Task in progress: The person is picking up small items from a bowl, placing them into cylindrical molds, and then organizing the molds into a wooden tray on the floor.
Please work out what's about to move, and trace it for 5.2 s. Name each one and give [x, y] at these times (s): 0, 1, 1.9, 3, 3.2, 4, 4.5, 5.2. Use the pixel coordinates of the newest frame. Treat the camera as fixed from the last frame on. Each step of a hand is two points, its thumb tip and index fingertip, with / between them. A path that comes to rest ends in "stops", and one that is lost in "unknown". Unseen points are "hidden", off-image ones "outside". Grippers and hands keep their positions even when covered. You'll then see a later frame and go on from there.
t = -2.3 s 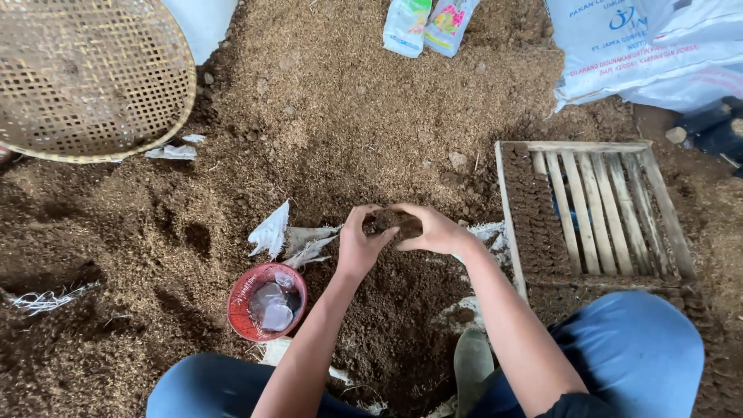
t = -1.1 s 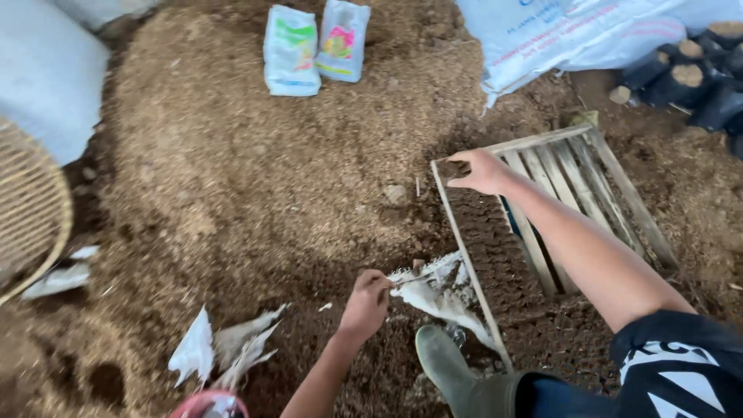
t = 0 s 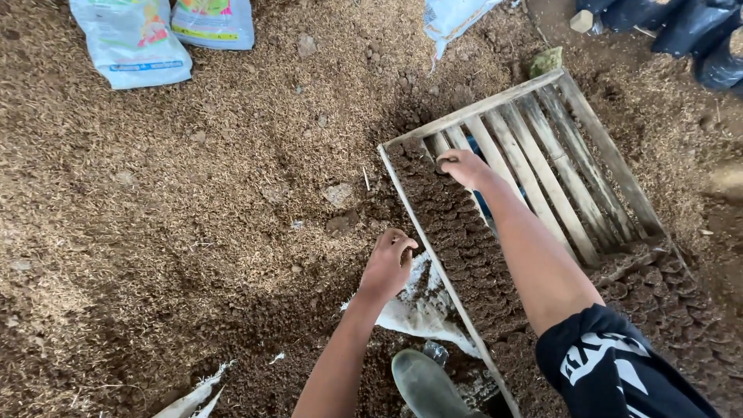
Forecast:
left hand: [408, 252]/[413, 248] [403, 257]/[408, 253] [402, 256]/[407, 254] [328, 313]/[314, 315] [252, 365]/[249, 372] outside outside outside
right hand: [441, 170]/[438, 160] [437, 160]/[438, 163] [431, 163]/[434, 168] [410, 147]/[414, 144] [335, 173]/[336, 170] outside outside outside

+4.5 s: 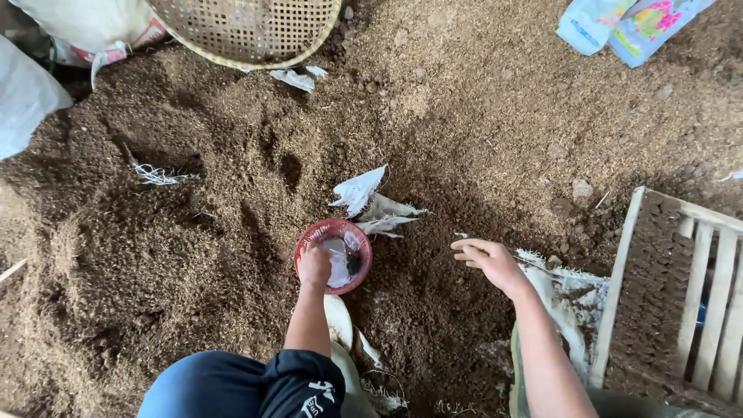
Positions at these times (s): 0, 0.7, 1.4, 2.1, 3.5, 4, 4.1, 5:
small clear plastic seedling bag: hidden [430, 250] [470, 268] [476, 271] [468, 261] [476, 260] [478, 257] [475, 248]
left hand: [326, 257]/[327, 257] [423, 248]/[425, 246] [473, 276]/[468, 272] [473, 267]/[476, 263] [462, 251]/[462, 261] [469, 255]/[468, 257] [468, 257]/[468, 257] [473, 259]/[476, 255]
right hand: [465, 246]/[456, 243] [432, 268]/[434, 258] [477, 261]/[473, 266] [484, 263]/[482, 264] [477, 266]/[474, 263] [486, 259]/[484, 254] [488, 256]/[488, 250] [476, 259]/[476, 253]

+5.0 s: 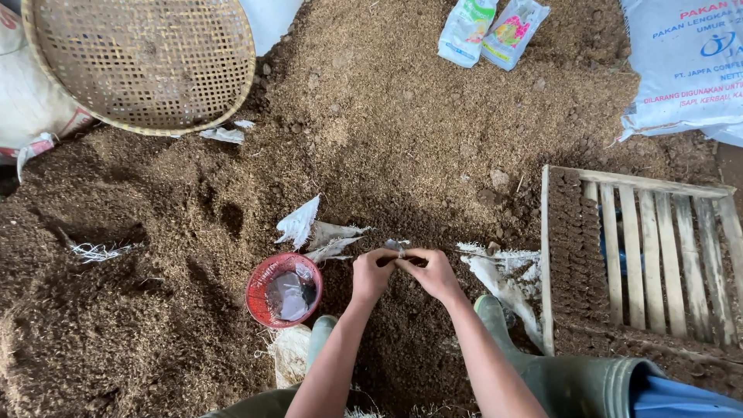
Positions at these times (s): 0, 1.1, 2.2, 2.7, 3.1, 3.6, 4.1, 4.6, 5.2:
small clear plastic seedling bag: [395, 250] [394, 260] [395, 265] [382, 256] [382, 257] [383, 263] [385, 275] [394, 283] [398, 281]
left hand: [395, 260]/[397, 255] [382, 261]/[383, 262] [393, 266]/[396, 271] [381, 255]/[382, 259] [382, 259]/[380, 261] [379, 262]/[379, 265] [381, 275]/[381, 276] [388, 283]/[389, 283] [393, 288]/[392, 285]
right hand: [396, 258]/[398, 255] [400, 264]/[400, 261] [396, 268]/[396, 267] [416, 267]/[416, 263] [420, 260]/[431, 247] [390, 290]/[396, 276] [401, 294]/[406, 296] [417, 225]/[416, 245] [416, 220]/[410, 244]

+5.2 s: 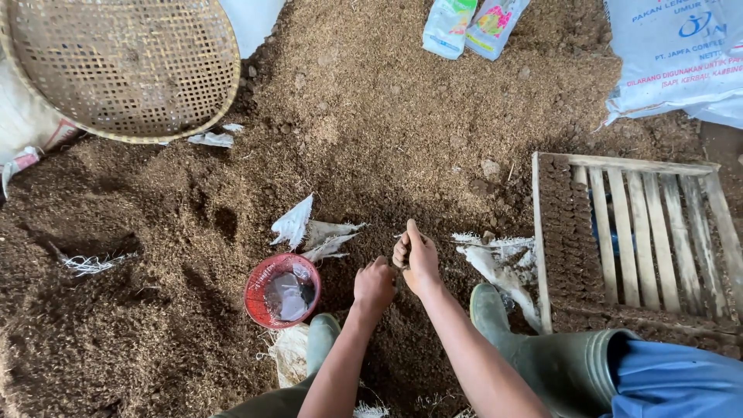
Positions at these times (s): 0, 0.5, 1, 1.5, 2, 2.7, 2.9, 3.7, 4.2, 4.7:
right hand: [411, 219]/[406, 243] [398, 232]/[395, 247] [387, 280]/[396, 281] [405, 224]/[402, 242] [406, 219]/[399, 243] [400, 226]/[398, 244] [391, 261]/[399, 269] [407, 219]/[410, 245] [404, 220]/[406, 250] [387, 265]/[402, 273]

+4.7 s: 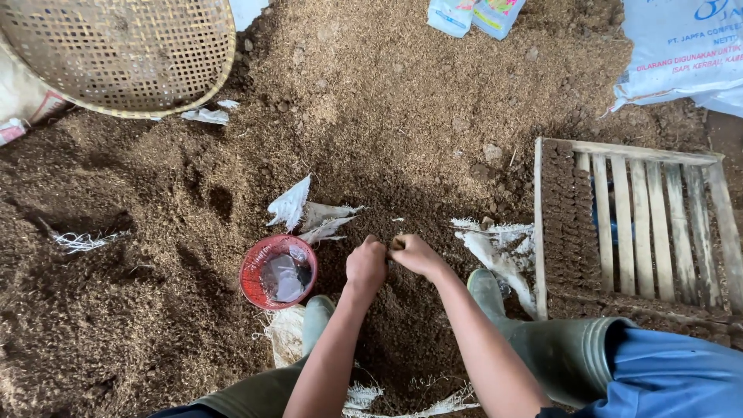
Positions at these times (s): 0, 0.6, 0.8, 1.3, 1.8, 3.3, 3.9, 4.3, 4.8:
right hand: [388, 250]/[403, 258] [403, 204]/[408, 231] [401, 205]/[405, 235] [385, 221]/[389, 238] [382, 259]/[383, 252] [409, 206]/[406, 227] [396, 220]/[394, 228] [382, 260]/[387, 260] [376, 257]/[378, 257]

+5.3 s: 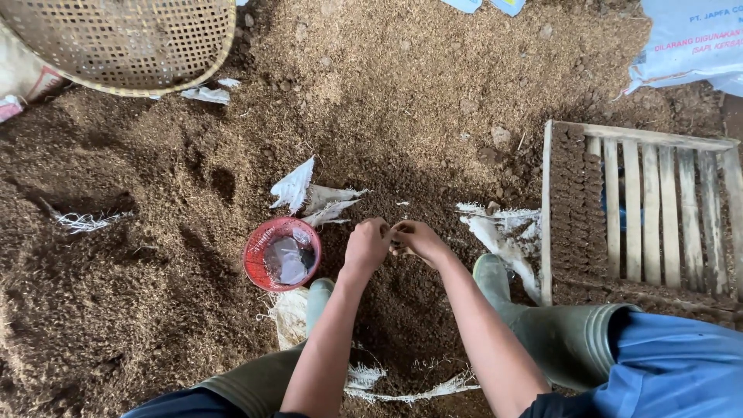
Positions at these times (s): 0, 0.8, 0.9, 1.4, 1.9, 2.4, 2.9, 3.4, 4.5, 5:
small clear plastic seedling bag: [391, 238] [391, 234] [390, 232] [388, 232] [386, 232] [386, 229] [386, 226] [383, 220] [382, 229] [382, 229]
left hand: [392, 233]/[386, 233] [389, 230]/[387, 231] [393, 230]/[389, 227] [387, 231]/[387, 230] [384, 229]/[386, 231] [385, 228]/[385, 230] [382, 227]/[382, 228] [387, 222]/[385, 221] [396, 231]/[389, 216] [394, 234]/[389, 216]
right hand: [388, 236]/[388, 234] [390, 231]/[397, 226] [389, 232]/[395, 226] [384, 233]/[388, 224] [385, 231]/[387, 227] [385, 228]/[387, 226] [387, 230]/[394, 228] [394, 220]/[394, 216] [390, 223]/[393, 221] [388, 222]/[394, 221]

